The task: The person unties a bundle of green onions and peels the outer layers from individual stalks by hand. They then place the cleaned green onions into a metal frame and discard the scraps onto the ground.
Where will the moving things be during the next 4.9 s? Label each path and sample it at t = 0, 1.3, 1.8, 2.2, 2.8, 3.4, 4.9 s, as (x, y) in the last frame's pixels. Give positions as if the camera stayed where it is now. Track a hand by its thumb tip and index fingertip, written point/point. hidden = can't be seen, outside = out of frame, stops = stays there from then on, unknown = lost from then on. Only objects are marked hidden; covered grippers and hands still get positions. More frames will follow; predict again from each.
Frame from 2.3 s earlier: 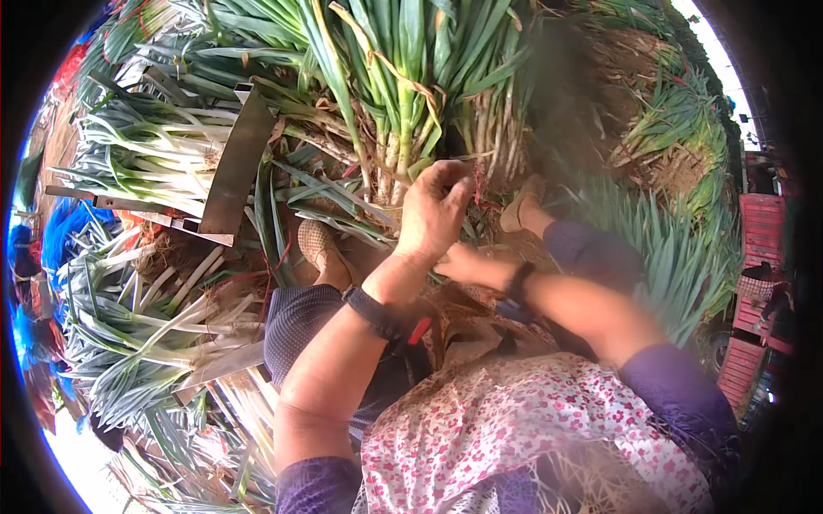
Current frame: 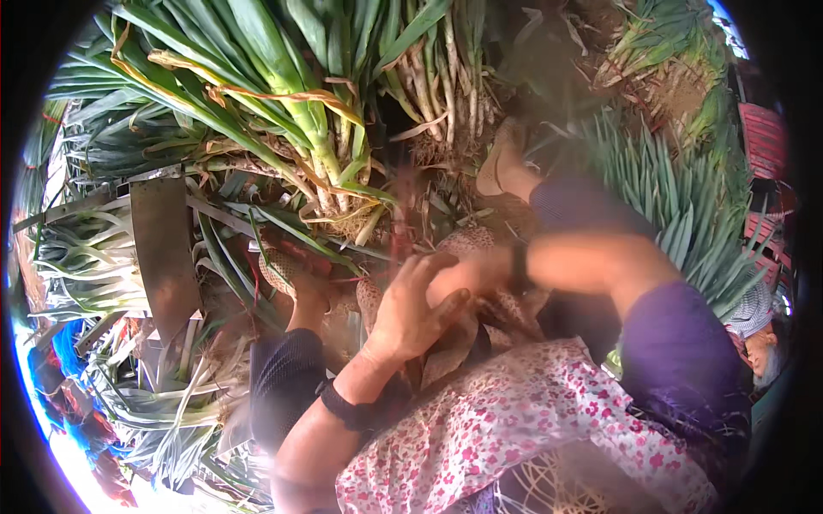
red plastic tie string: (401, 234) (511, 273) (430, 131) (429, 77) outside (399, 14) hidden
left hand: (466, 292)/(456, 260) (467, 268)/(478, 262) (410, 196)/(425, 209) (411, 142)/(413, 162) outside outside unknown
right hand: (443, 280)/(446, 286) (501, 128)/(480, 149) outside outside outside outside unknown

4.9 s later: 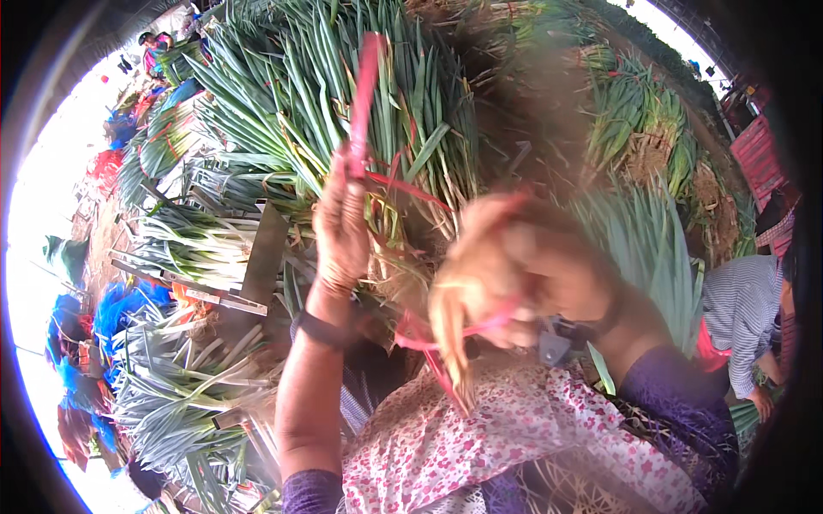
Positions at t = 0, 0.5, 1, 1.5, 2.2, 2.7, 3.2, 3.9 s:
red plastic tie string: (392, 184) (398, 206) (429, 254) (411, 284) (382, 329) (382, 366) (346, 389) (367, 360)
left hand: (363, 182)/(364, 151) (363, 269)/(376, 275) (450, 319)/(440, 297) (399, 303)/(399, 286) (378, 325)/(354, 293) (350, 350)/(345, 335) (319, 372)/(305, 364) (352, 335)/(348, 321)
right hand: (518, 225)/(477, 286) (526, 140)/(509, 145) (444, 193)/(439, 183) (383, 309)/(364, 309) (382, 320)/(379, 326) (370, 341)/(358, 325) (334, 373)/(309, 357) (370, 343)/(348, 330)

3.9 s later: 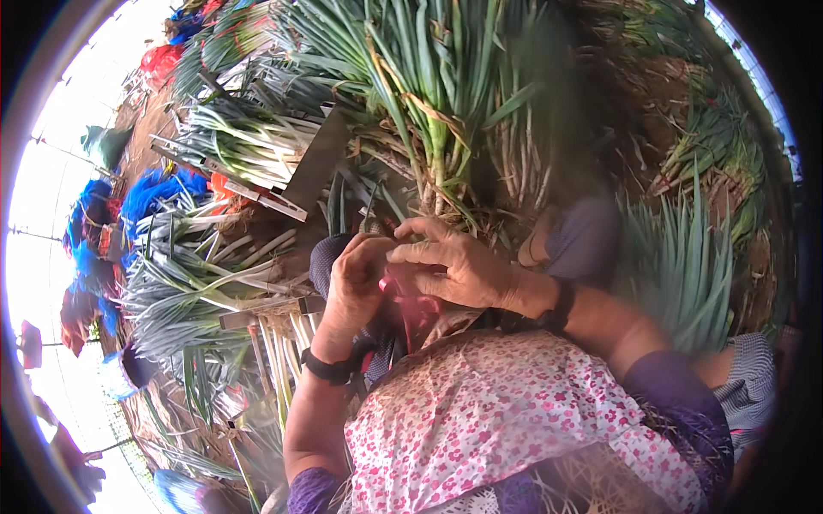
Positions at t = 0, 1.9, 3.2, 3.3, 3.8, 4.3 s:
green onion with yellowed leaf: (437, 135) (437, 135) (410, 106) (412, 107) (403, 128) (410, 129)
left hand: (399, 265)/(399, 250) (221, 60)/(230, 48) (412, 114)/(427, 108) (410, 116)/(425, 108) (391, 126)/(426, 123) (419, 107)/(420, 101)
right hand: (418, 280)/(399, 260) (477, 253)/(471, 245) (436, 151)/(430, 152) (435, 148)/(430, 143) (487, 197)/(488, 197) (447, 198)/(460, 161)

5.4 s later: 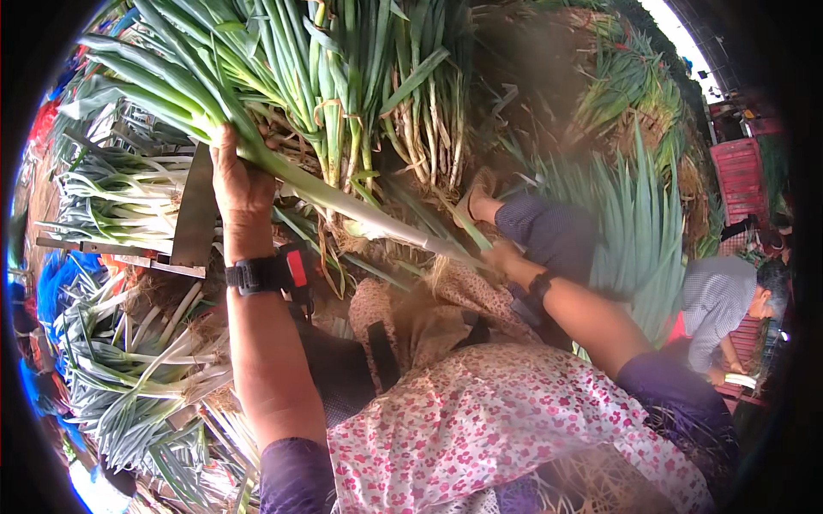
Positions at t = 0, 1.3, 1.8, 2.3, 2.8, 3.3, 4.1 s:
green onion with yellowed leaf: (257, 152) (347, 266) (371, 238) (85, 284) (224, 261) (256, 258) (215, 256)
left hand: (225, 128)/(236, 119) (313, 234)/(320, 198) (250, 136)/(243, 134) (48, 258)/(51, 258) (165, 226)/(199, 190) (236, 220)/(239, 211) (188, 228)/(201, 225)
right hand: (469, 235)/(474, 228) (397, 272)/(399, 247) (440, 306)/(432, 294) (525, 319)/(521, 294) (376, 320)/(354, 289) (370, 300)/(370, 283) (388, 266)/(382, 262)

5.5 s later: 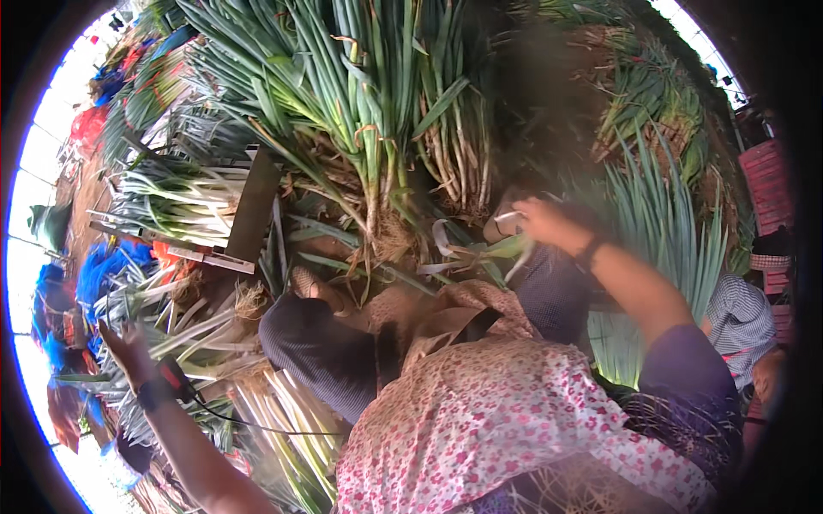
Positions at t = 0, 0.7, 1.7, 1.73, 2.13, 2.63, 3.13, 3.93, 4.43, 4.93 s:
large green onion: (392, 128) (386, 145) (435, 121) (439, 120) (416, 148) (397, 151) (305, 202) (322, 161) (353, 189) (339, 169)
left hand: (148, 292)/(127, 283) (280, 165)/(292, 164) (409, 122)/(437, 118) (427, 118)/(444, 111) (393, 131)/(402, 132) (388, 138)/(391, 130) (279, 163)/(289, 164) (282, 128)/(265, 126) (341, 166)/(345, 155) (348, 190)/(340, 161)
right hand: (536, 225)/(531, 211) (377, 185)/(385, 190) (444, 169)/(433, 166) (448, 157)/(436, 157) (484, 239)/(477, 233) (447, 159)/(436, 156) (551, 292)/(541, 310) (458, 274)/(457, 215) (423, 268)/(422, 244) (432, 275)/(425, 256)

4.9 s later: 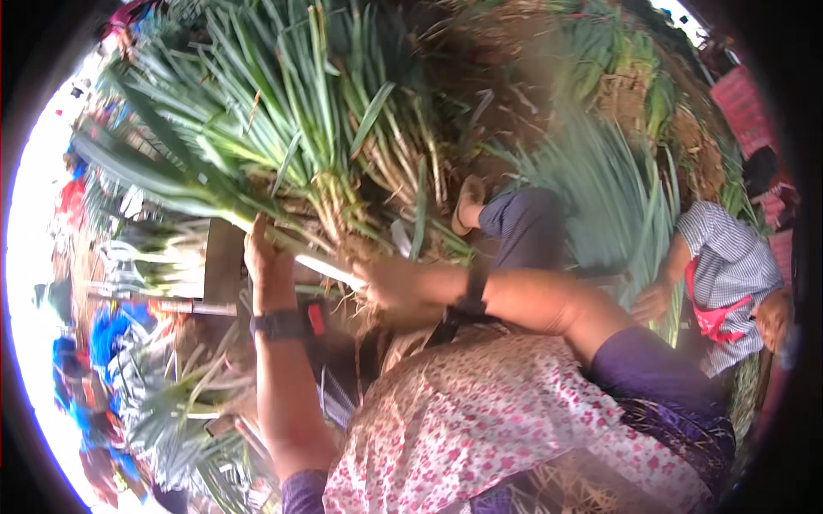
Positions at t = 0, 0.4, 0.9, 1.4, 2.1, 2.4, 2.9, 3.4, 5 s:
large green onion: (257, 225) (266, 237) (239, 267) (230, 246) (255, 238) (285, 229) (222, 270) (196, 279) (273, 508)
left hand: (277, 237)/(265, 213) (270, 217)/(274, 229) (213, 246)/(229, 251) (217, 223)/(224, 230) (236, 246)/(274, 239) (256, 219)/(288, 200) (182, 259)/(192, 260) (155, 284)/(168, 269) outside
right hand: (372, 294)/(363, 277) (370, 297)/(370, 292) (435, 331)/(429, 330) (336, 286)/(312, 273) (328, 240)/(320, 203) (286, 243)/(284, 216) (417, 226)/(407, 247) (407, 256)/(397, 198) (399, 235)/(403, 238)

